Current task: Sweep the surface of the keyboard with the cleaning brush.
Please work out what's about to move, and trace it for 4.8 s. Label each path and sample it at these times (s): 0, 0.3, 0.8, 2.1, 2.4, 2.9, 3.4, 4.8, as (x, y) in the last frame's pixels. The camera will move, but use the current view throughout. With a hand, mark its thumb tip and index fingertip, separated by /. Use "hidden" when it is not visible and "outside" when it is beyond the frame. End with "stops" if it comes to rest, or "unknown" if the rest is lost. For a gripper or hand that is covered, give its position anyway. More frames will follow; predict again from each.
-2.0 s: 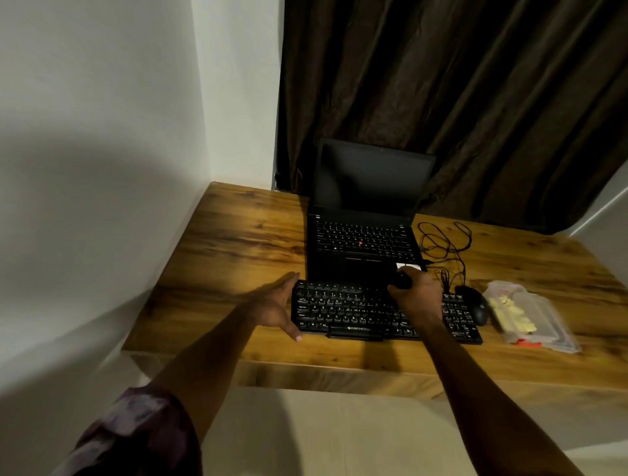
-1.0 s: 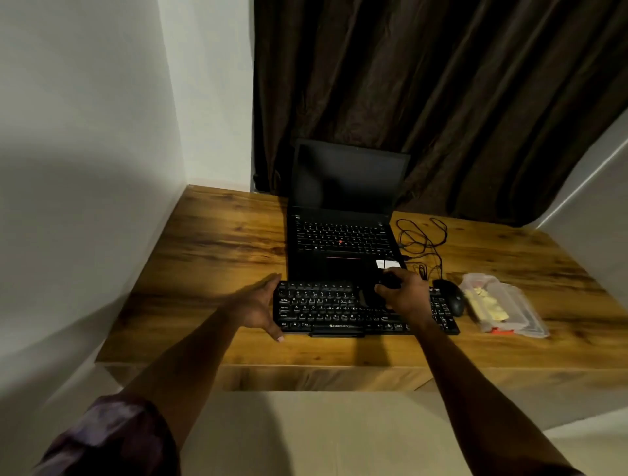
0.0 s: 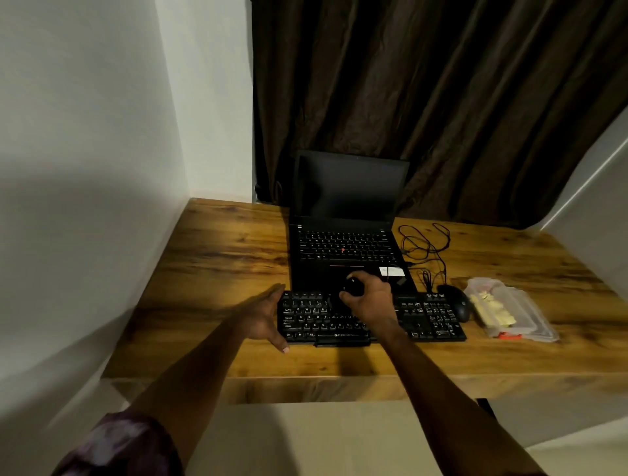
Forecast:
black cleaning brush: (350, 291) (366, 291) (371, 293) (335, 292) (308, 292) (298, 295) (305, 294) (314, 299)
right hand: (341, 295)/(346, 278) (357, 295)/(363, 278) (362, 298)/(369, 283) (330, 296)/(337, 279) (300, 298)/(305, 281) (295, 300)/(297, 286) (301, 298)/(305, 281) (306, 304)/(311, 286)

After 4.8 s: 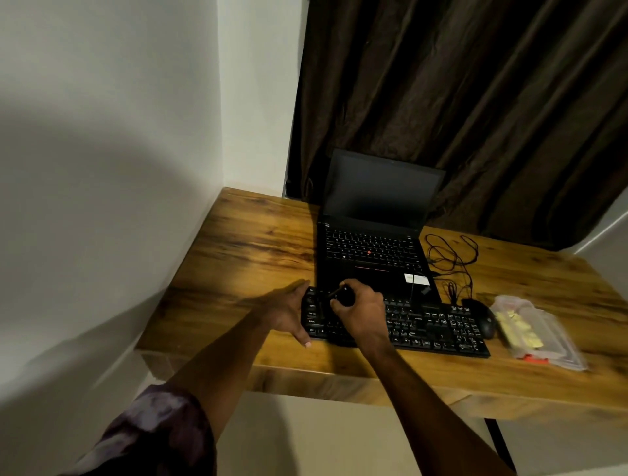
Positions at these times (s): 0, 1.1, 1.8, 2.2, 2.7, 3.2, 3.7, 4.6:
black cleaning brush: (341, 297) (373, 299) (363, 301) (387, 303) (405, 306) (419, 309) (423, 308) (425, 308)
left hand: (311, 346)/(307, 278) (309, 348)/(309, 280) (311, 351)/(313, 291) (312, 349)/(317, 286) (318, 345)/(312, 280) (316, 344)/(313, 281) (320, 348)/(313, 284) (318, 351)/(318, 293)
right hand: (333, 301)/(339, 284) (358, 303)/(369, 287) (355, 306)/(362, 290) (379, 308)/(386, 292) (395, 310)/(403, 294) (408, 314)/(416, 300) (414, 313)/(422, 296) (416, 313)/(422, 295)

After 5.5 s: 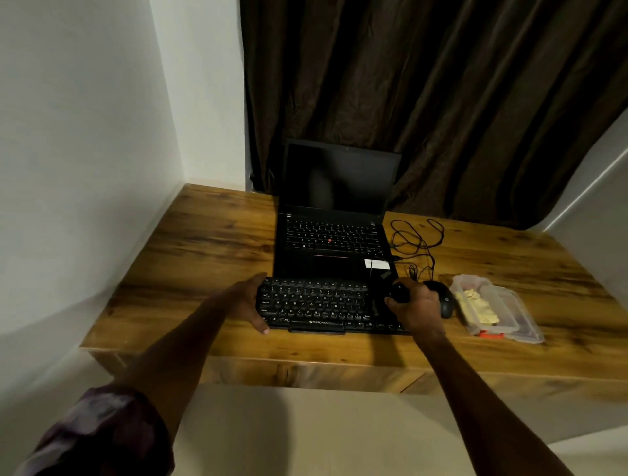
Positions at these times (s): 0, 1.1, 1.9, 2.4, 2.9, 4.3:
black cleaning brush: (395, 294) (305, 282) (288, 287) (269, 289) (285, 288) (314, 290)
left hand: (265, 336)/(270, 282) (265, 336)/(268, 280) (268, 333)/(262, 270) (267, 334)/(260, 267) (266, 332)/(261, 265) (267, 336)/(267, 279)
right hand: (386, 301)/(393, 284) (296, 287)/(301, 269) (277, 293)/(285, 277) (261, 297)/(264, 282) (277, 293)/(283, 275) (302, 297)/(310, 280)

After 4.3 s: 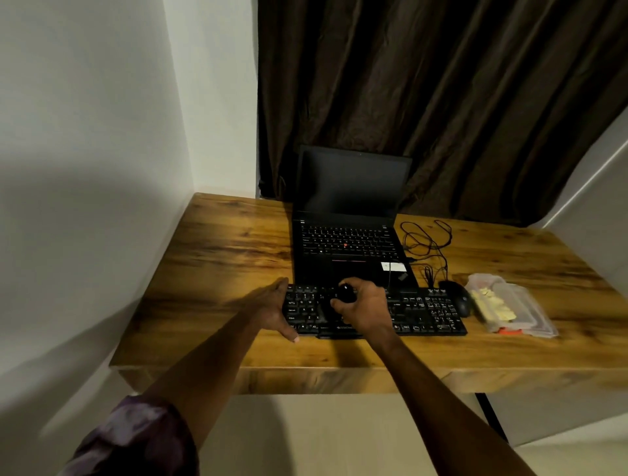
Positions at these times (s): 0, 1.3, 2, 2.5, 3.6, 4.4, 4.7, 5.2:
black cleaning brush: (342, 295) (379, 300) (364, 301) (387, 301) (405, 303) (411, 308) (424, 311) (419, 313)
right hand: (332, 303)/(337, 286) (367, 306)/(375, 290) (356, 308)/(359, 292) (377, 306)/(383, 292) (396, 310)/(400, 294) (404, 316)/(407, 297) (417, 319)/(421, 303) (410, 321)/(415, 302)

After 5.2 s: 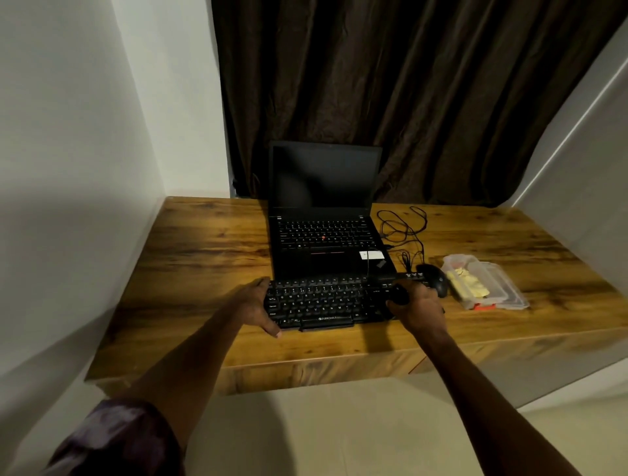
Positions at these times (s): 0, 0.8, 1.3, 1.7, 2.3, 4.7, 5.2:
black cleaning brush: (395, 296) (351, 296) (335, 301) (341, 295) (315, 297) (290, 276) (306, 277)
left hand: (280, 339)/(273, 288) (280, 339)/(271, 282) (280, 339)/(270, 285) (273, 343)/(273, 286) (273, 337)/(266, 272) (267, 328)/(251, 275) (274, 328)/(256, 277)
right hand: (388, 305)/(391, 287) (341, 305)/(343, 287) (326, 308)/(328, 287) (331, 304)/(334, 286) (307, 306)/(310, 288) (292, 277)/(279, 255) (306, 284)/(295, 260)

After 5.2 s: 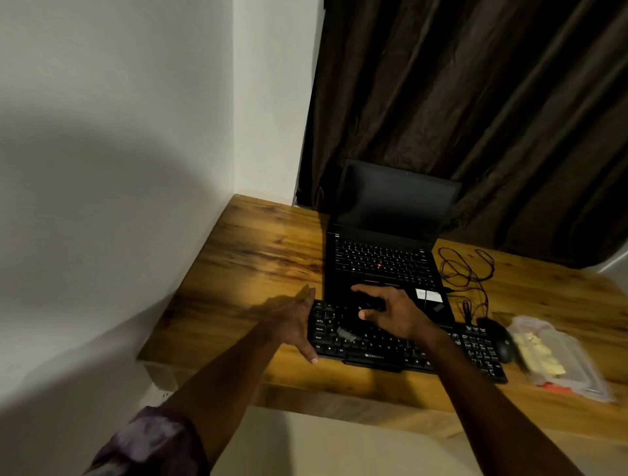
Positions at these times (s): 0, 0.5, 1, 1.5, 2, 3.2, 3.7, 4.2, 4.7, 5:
black cleaning brush: (361, 308) (375, 314) (422, 319) (398, 323) (463, 340) (504, 355) (484, 355) (487, 355) (501, 359) (489, 360)
left hand: (321, 355)/(310, 296) (323, 359)/(313, 288) (318, 364)/(316, 289) (318, 369)/(318, 296) (318, 362)/(317, 290) (412, 377)/(403, 306) stops
right hand: (361, 315)/(352, 287) (369, 319)/(369, 290) (417, 326)/(424, 311) (392, 329)/(396, 310) (456, 348)/(465, 333) (494, 359)/(501, 339) (477, 360)/(480, 341) (477, 359)/(483, 339) (489, 362)/(496, 344) (482, 367)/(489, 349)

